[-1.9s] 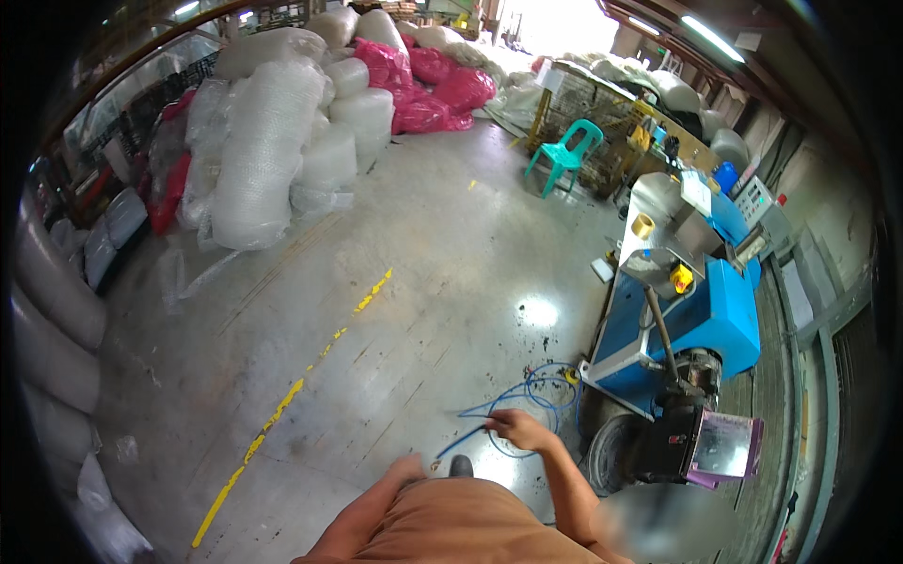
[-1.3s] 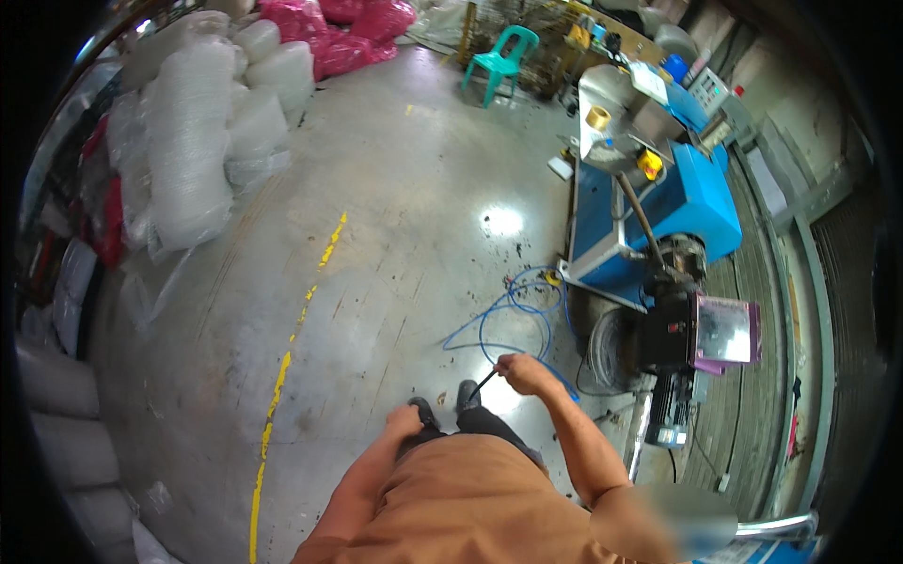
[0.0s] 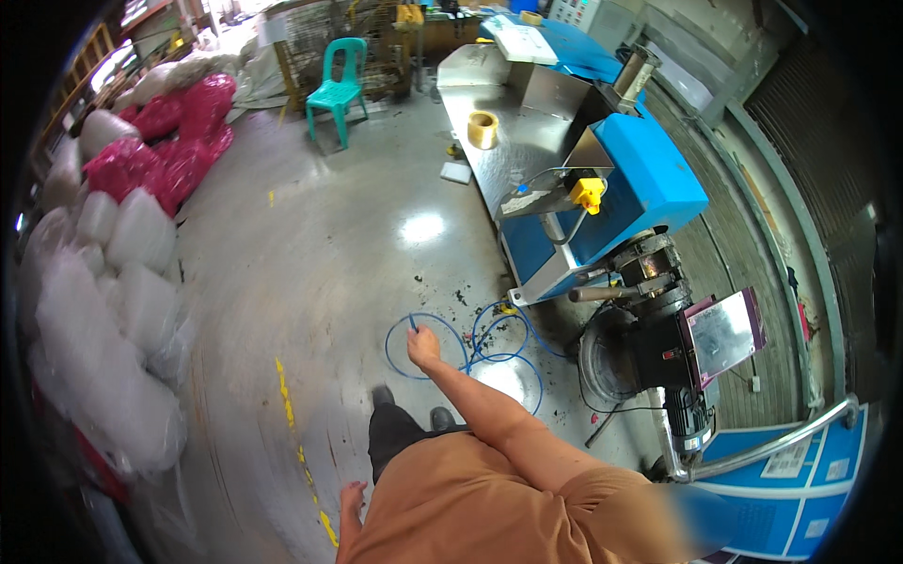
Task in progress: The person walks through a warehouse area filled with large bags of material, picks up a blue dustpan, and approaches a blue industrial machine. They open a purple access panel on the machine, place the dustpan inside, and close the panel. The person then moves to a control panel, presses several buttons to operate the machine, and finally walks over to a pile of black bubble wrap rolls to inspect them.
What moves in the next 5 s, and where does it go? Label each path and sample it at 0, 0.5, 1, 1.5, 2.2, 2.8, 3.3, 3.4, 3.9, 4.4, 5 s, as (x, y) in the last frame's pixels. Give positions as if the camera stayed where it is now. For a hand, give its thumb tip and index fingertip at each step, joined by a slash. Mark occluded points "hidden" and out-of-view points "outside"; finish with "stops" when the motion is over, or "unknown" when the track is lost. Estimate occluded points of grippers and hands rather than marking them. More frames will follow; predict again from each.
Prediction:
blue air hose: (413, 327) (521, 385) (479, 480) (455, 471) outside outside outside outside outside outside outside
left hand: (368, 482)/(362, 480) (301, 368)/(299, 367) (386, 322)/(388, 316) (446, 434)/(460, 426) (519, 474)/(533, 461) (589, 517)/(600, 502) (624, 518)/(628, 501) (622, 513)/(627, 497) (652, 516)/(653, 500) (673, 498)/(675, 485) (651, 507)/(651, 496)
right hand: (413, 329)/(418, 333) (509, 382)/(512, 387) (478, 493)/(469, 488) (472, 525)/(458, 515) outside outside outside outside outside outside outside

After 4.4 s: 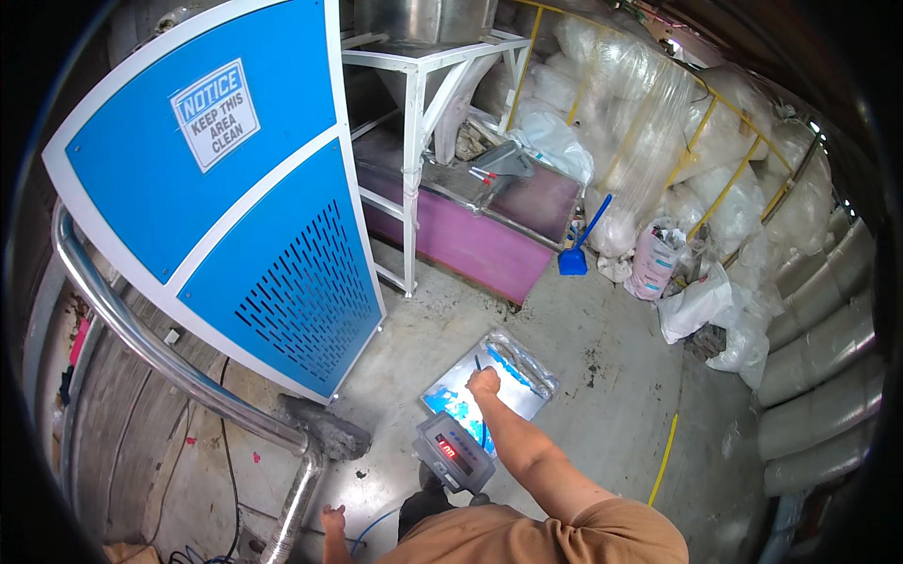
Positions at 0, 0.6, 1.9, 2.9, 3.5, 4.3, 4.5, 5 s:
blue air hose: (478, 368) (573, 429) (665, 396) (636, 262) (629, 224) (652, 271) (650, 282) (651, 282)
left hand: (344, 508)/(328, 505) (372, 510)/(360, 507) (532, 446)/(523, 447) (583, 255)/(585, 258) (587, 260)/(586, 265) (606, 215)/(593, 207) (611, 214)/(600, 206) (601, 235)/(597, 239)
right hand: (471, 375)/(476, 378) (573, 431)/(574, 436) (649, 393)/(645, 395) (643, 258)/(643, 264) (632, 223)/(634, 226) (655, 267)/(657, 275) (656, 280)/(659, 287) (655, 274)/(660, 279)

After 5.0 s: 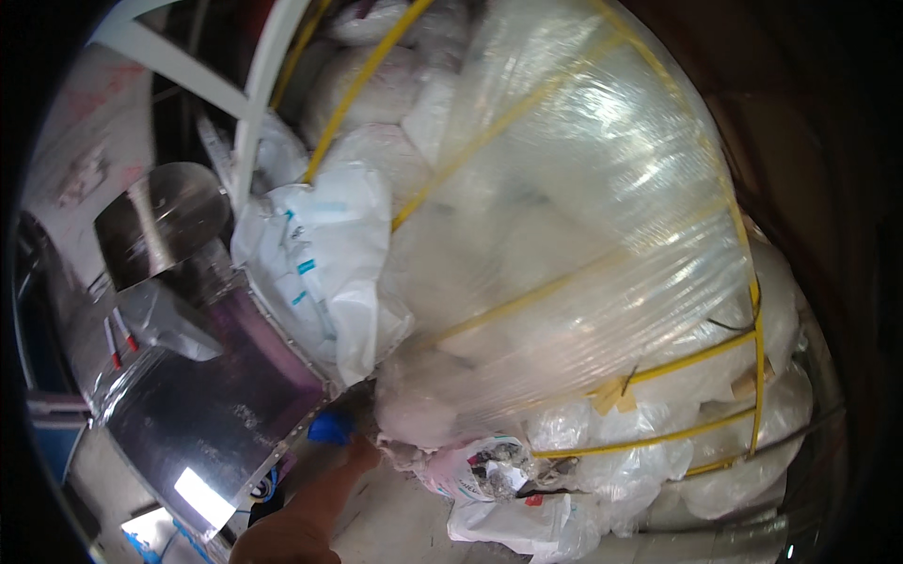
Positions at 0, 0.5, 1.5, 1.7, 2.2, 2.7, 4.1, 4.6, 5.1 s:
blue air hose: (417, 559) (431, 542) (422, 522) (420, 517) (430, 503) (394, 495) hidden hidden hidden
blue long-handled dustpan: (333, 429) (352, 446) (293, 153) (309, 180) (265, 205) (333, 301) outside outside outside
gray plastic scoop: (165, 321) (165, 321) (165, 321) (165, 321) (163, 316) (204, 510) hidden outside outside
left hand: (375, 452)/(369, 451) (345, 513)/(343, 517) (239, 385)/(223, 354) (233, 365)/(222, 333) (242, 349)/(234, 326) (313, 533)/(297, 503) outside outside outside
right hand: (424, 563)/outside (437, 546)/(444, 545) (442, 510)/(447, 508) (441, 514)/(445, 512) (444, 516)/(446, 513) (409, 482)/(410, 478) unknown

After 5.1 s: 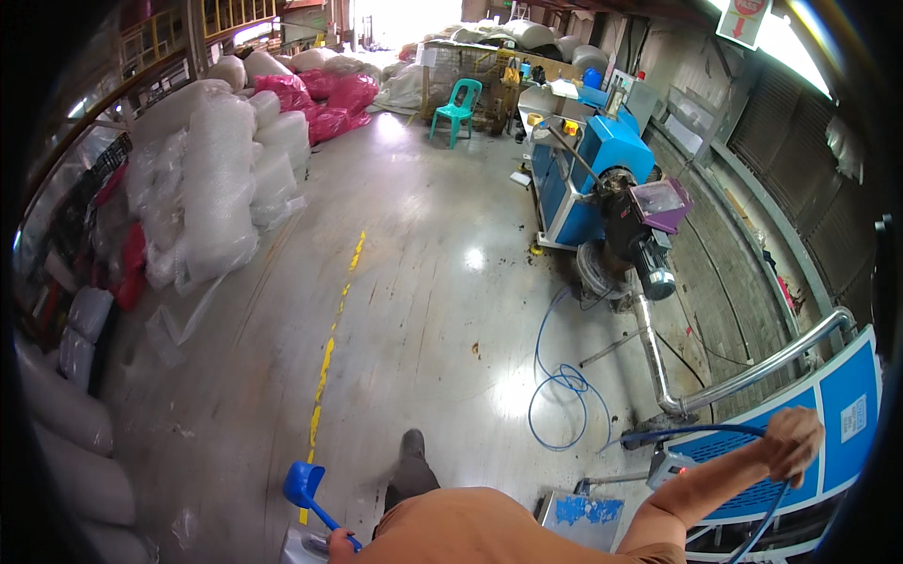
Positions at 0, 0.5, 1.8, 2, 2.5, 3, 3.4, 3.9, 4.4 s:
blue air hose: (780, 493) hidden (569, 202) (608, 236) (585, 242) (564, 239) (581, 245) (584, 299) (615, 303)
blue long-handled dustpan: (308, 495) (337, 330) (463, 199) (469, 195) (486, 199) (482, 205) (478, 204) (479, 202) (500, 194)
gray plastic scoop: (305, 548) (308, 381) (435, 212) (442, 203) (474, 199) (472, 204) (466, 202) (465, 197) (486, 194)
left hand: (351, 536)/(348, 532) (359, 384)/(354, 385) (469, 225)/(465, 227) (473, 222)/(469, 222) (493, 220)/(486, 220) (487, 226)/(482, 227) (483, 228)/(477, 231) (478, 227)/(474, 227) (500, 217)/(493, 217)

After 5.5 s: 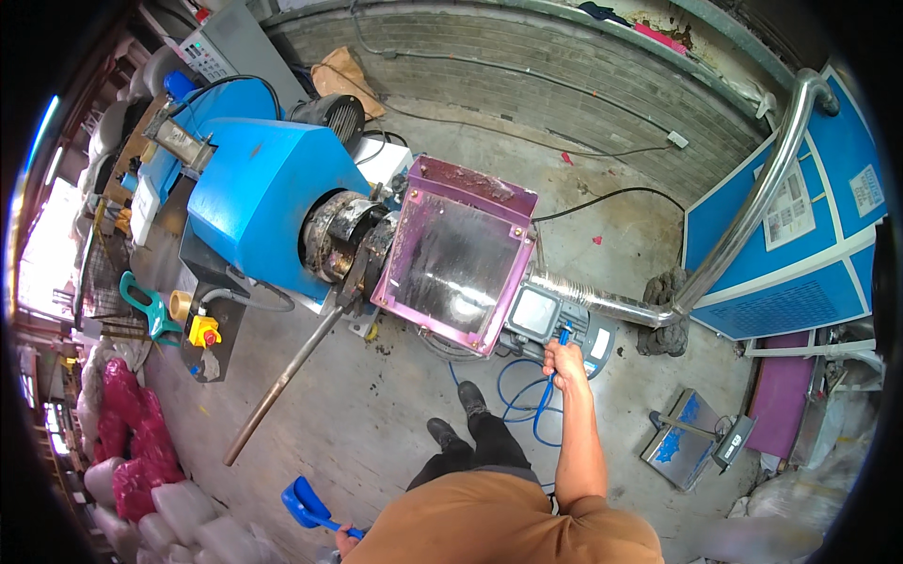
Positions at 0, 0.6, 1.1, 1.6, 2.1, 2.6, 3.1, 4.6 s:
blue air hose: (563, 340) (569, 322) (572, 321) (565, 326) (556, 334) stops
blue long-handled dustpan: (312, 512) (283, 502) (301, 490) (308, 476) (310, 475) (320, 461) (330, 472) (323, 483)
gray plastic scoop: (330, 558) (326, 551) (323, 545) (320, 523) (326, 524) (341, 516) (353, 525) (352, 535)
purple machine lid with window: (457, 257) (457, 257) (457, 257) (460, 254) (495, 210) (500, 196) (495, 202) (517, 175)
left hand: (351, 525)/(348, 524) (322, 525)/(327, 518) (334, 508)/(335, 514) (339, 492)/(340, 492) (351, 496)/(347, 487) (354, 478)/(363, 481) (370, 488)/(371, 486) (367, 500)/(369, 505)
right hand: (548, 344)/(554, 344) (561, 332)/(575, 325) (569, 332)/(584, 327) (513, 219)/(563, 189) (550, 165)/(563, 165) (551, 161)/(560, 169) (551, 161)/(562, 167) (549, 168)/(541, 173)

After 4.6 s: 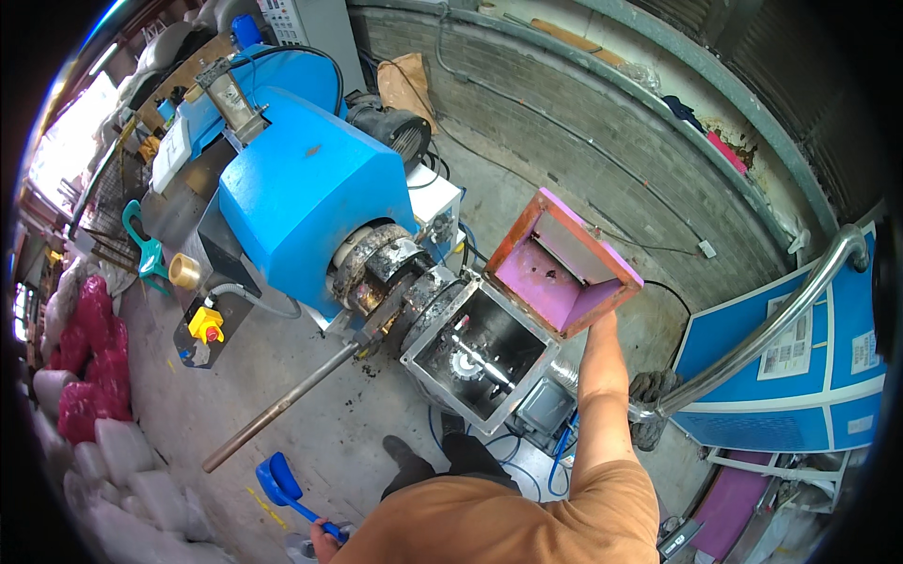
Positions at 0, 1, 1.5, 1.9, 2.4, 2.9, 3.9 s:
blue long-handled dustpan: (285, 491) (288, 472) (295, 500) (298, 493) (289, 505) (318, 521) (282, 463)
gray plastic scoop: (303, 546) (306, 535) (328, 559) (327, 554) (338, 557) (322, 546) (288, 517)
purple machine lid with window: (564, 264) (544, 273) (544, 273) (544, 273) (544, 273) (544, 273) (543, 290)
left hand: (325, 517)/(326, 522) (329, 503)/(327, 509) (336, 513)/(336, 520) (341, 515)/(340, 520) (342, 518)/(341, 521) (351, 527)/(354, 522) (307, 489)/(310, 495)
right hand: (594, 262)/(583, 263) (476, 350)/(481, 347) (471, 345)/(470, 345) (433, 357)/(440, 351) (183, 372)/(170, 367) (384, 203)/(400, 183) (589, 358)/(603, 345)

